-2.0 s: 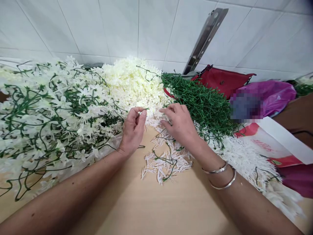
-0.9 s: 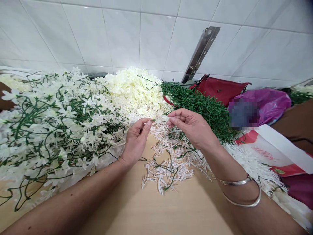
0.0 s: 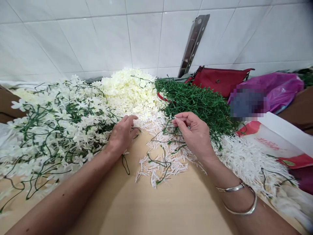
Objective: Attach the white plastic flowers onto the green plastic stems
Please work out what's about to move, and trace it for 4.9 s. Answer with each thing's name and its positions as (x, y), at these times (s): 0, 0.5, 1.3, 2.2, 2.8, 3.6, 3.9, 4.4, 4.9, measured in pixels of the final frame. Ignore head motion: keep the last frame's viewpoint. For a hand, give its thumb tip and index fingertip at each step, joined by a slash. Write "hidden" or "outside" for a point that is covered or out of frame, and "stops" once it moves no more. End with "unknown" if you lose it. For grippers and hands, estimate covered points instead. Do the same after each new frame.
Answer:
green plastic stem: (134, 129) (146, 129) (146, 134) (148, 131) (144, 130) (145, 133) (145, 134) (146, 133) (151, 137)
white plastic flower: hidden (149, 128) (157, 130) (163, 127) (162, 130) (155, 132) (155, 132) (156, 131) (158, 133)
small white plastic pin: (174, 118) (160, 128) hidden hidden hidden hidden hidden hidden hidden
left hand: (136, 128)/(138, 122) (152, 129)/(148, 134) (155, 133)/(155, 133) (153, 131)/(156, 131) (154, 129)/(151, 132) (155, 132)/(153, 138) (154, 132)/(153, 138) (153, 130)/(154, 137) (156, 135)/(154, 146)
right hand: (176, 119)/(175, 119) (162, 128)/(162, 130) (159, 132)/(160, 135) (161, 127)/(166, 129) (159, 130)/(163, 131) (155, 130)/(159, 133) (153, 131)/(157, 133) (153, 132)/(158, 131) (155, 132)/(160, 135)

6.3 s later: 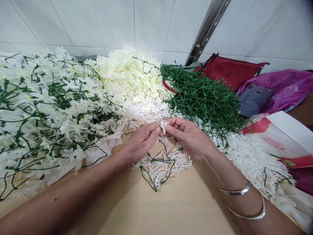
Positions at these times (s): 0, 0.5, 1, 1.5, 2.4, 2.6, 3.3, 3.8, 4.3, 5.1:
green plastic stem: (156, 131) (157, 131) (152, 126) (143, 128) (143, 128) (141, 126) (137, 129) (140, 131) (133, 127) (132, 128)
white plastic flower: (163, 127) (164, 128) (160, 122) hidden hidden hidden (134, 118) (138, 144) (131, 139) (131, 138)
left hand: (159, 130)/(159, 139) (160, 131)/(159, 140) (157, 122)/(157, 133) (147, 113)/(147, 117) (144, 112)/(146, 116) (140, 110)/(143, 116) (141, 112)/(136, 125) (154, 122)/(154, 121) (147, 118)/(143, 119) (148, 116)/(144, 121)
right hand: (164, 127)/(166, 129) (162, 130)/(165, 132) (164, 124)/(165, 127) (165, 130)/(166, 134) (169, 124)/(168, 130) (164, 128)/(162, 133) (158, 110)/(157, 112) (157, 121)/(158, 126) (154, 125)/(152, 128) (163, 116)/(165, 116)

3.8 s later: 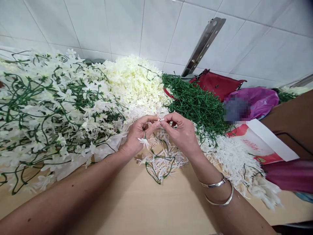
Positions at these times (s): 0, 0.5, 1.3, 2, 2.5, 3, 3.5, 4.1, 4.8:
green plastic stem: (146, 131) (140, 127) (140, 127) (144, 131) (142, 130) (141, 129) (141, 131) (129, 129) (157, 133)
white plastic flower: (144, 142) (139, 137) (139, 136) (142, 140) (139, 141) (138, 140) (138, 143) (124, 139) (164, 142)
white plastic flower: hidden hidden hidden (159, 121) (160, 120) (158, 121) (160, 122) (148, 149) (165, 127)
left hand: (160, 123)/(159, 122) (154, 119)/(149, 120) (155, 117)/(150, 122) (159, 121)/(157, 125) (161, 121)/(157, 124) (159, 119)/(155, 122) (160, 120)/(158, 123) (134, 105)/(149, 112) (159, 125)/(164, 124)
right hand: (162, 122)/(163, 127) (158, 126)/(156, 129) (167, 118)/(169, 118) (162, 122)/(164, 125) (161, 123)/(164, 123) (159, 124)/(157, 119) (163, 122)/(163, 123) (147, 147)/(151, 147) (163, 127)/(166, 130)

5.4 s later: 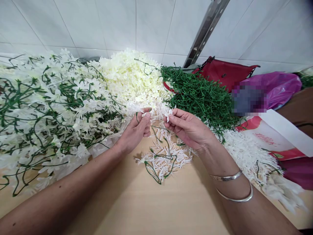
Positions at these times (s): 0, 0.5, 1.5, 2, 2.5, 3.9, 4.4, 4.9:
green plastic stem: (138, 117) (147, 121) (148, 124) (142, 119) (140, 118) (150, 124) (151, 128) (152, 129)
white plastic flower: (146, 115) (153, 116) (155, 120) (157, 118) (158, 119) (156, 120) (159, 124) (162, 126)
white plastic flower: (169, 114) (169, 116) (164, 121) (162, 119) (162, 121) (166, 118) (165, 121) (165, 122)
left hand: (153, 112)/(153, 112) (165, 119)/(155, 127) (163, 124)/(157, 131) (160, 119)/(153, 126) (157, 114)/(151, 124) (157, 123)/(155, 130) (157, 128)/(157, 132) (157, 127)/(157, 133)
right hand: (167, 117)/(170, 119) (167, 118)/(170, 121) (163, 124)/(167, 123) (158, 122)/(164, 121) (158, 122)/(159, 120) (166, 119)/(168, 119) (165, 121)/(166, 124) (157, 124)/(163, 125)

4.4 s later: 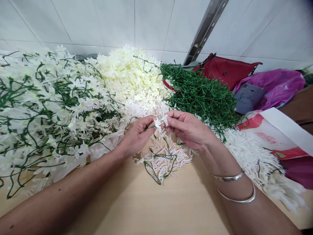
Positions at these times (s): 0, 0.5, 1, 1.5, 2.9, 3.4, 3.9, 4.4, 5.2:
green plastic stem: (150, 127) (151, 129) (150, 128) (150, 126) (150, 125) (145, 122) (145, 118) (145, 118) hidden
white plastic flower: (158, 123) (161, 126) (160, 124) (160, 121) (159, 121) (151, 117) (150, 111) (151, 111) hidden
white plastic flower: (165, 120) (165, 121) hidden hidden hidden (160, 115) (157, 115) (155, 116) hidden
left hand: (156, 127)/(156, 132) (156, 126)/(156, 133) (155, 126)/(152, 133) (155, 124)/(150, 131) (157, 126)/(149, 132) (156, 118)/(152, 129) (155, 114)/(154, 125) (154, 114)/(153, 124) (163, 122)/(167, 115)
right hand: (164, 120)/(166, 123) (157, 123)/(162, 124) (157, 124)/(162, 123) (160, 122)/(162, 118) (157, 125)/(162, 124) (166, 111)/(166, 116) (159, 119)/(159, 116) (159, 118)/(154, 119) (177, 107)/(171, 107)

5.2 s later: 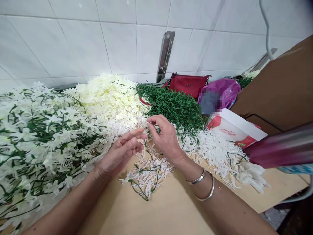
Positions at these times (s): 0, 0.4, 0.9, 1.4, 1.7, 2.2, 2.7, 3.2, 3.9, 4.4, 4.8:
green plastic stem: hidden hidden hidden hidden (129, 134) (129, 130) (132, 131) (128, 108) (145, 116) (133, 129) (136, 106)
small white plastic pin: hidden hidden hidden hidden hidden hidden (153, 115) (150, 95) (164, 73) (151, 95) (146, 102)
white plastic flower: hidden hidden hidden hidden hidden hidden hidden hidden hidden (136, 104) (143, 104)
left hand: (138, 139)/(143, 131) (139, 139)/(143, 135) (128, 129)/(135, 127) (134, 133)/(139, 129) (132, 130)/(135, 127) (134, 130)/(134, 127) (134, 128)/(134, 133) (138, 102)/(138, 110) (150, 117)/(150, 114) (136, 99)/(133, 110) (145, 98)/(143, 111)
right hand: (151, 122)/(146, 123) (172, 114)/(169, 116) (134, 141)/(127, 141) (133, 140)/(133, 142) (146, 126)/(141, 123) (149, 129)/(147, 128) (156, 114)/(155, 115) (145, 95)/(149, 98) (161, 69)/(165, 74) (149, 94)/(151, 94) (149, 102)/(148, 103)

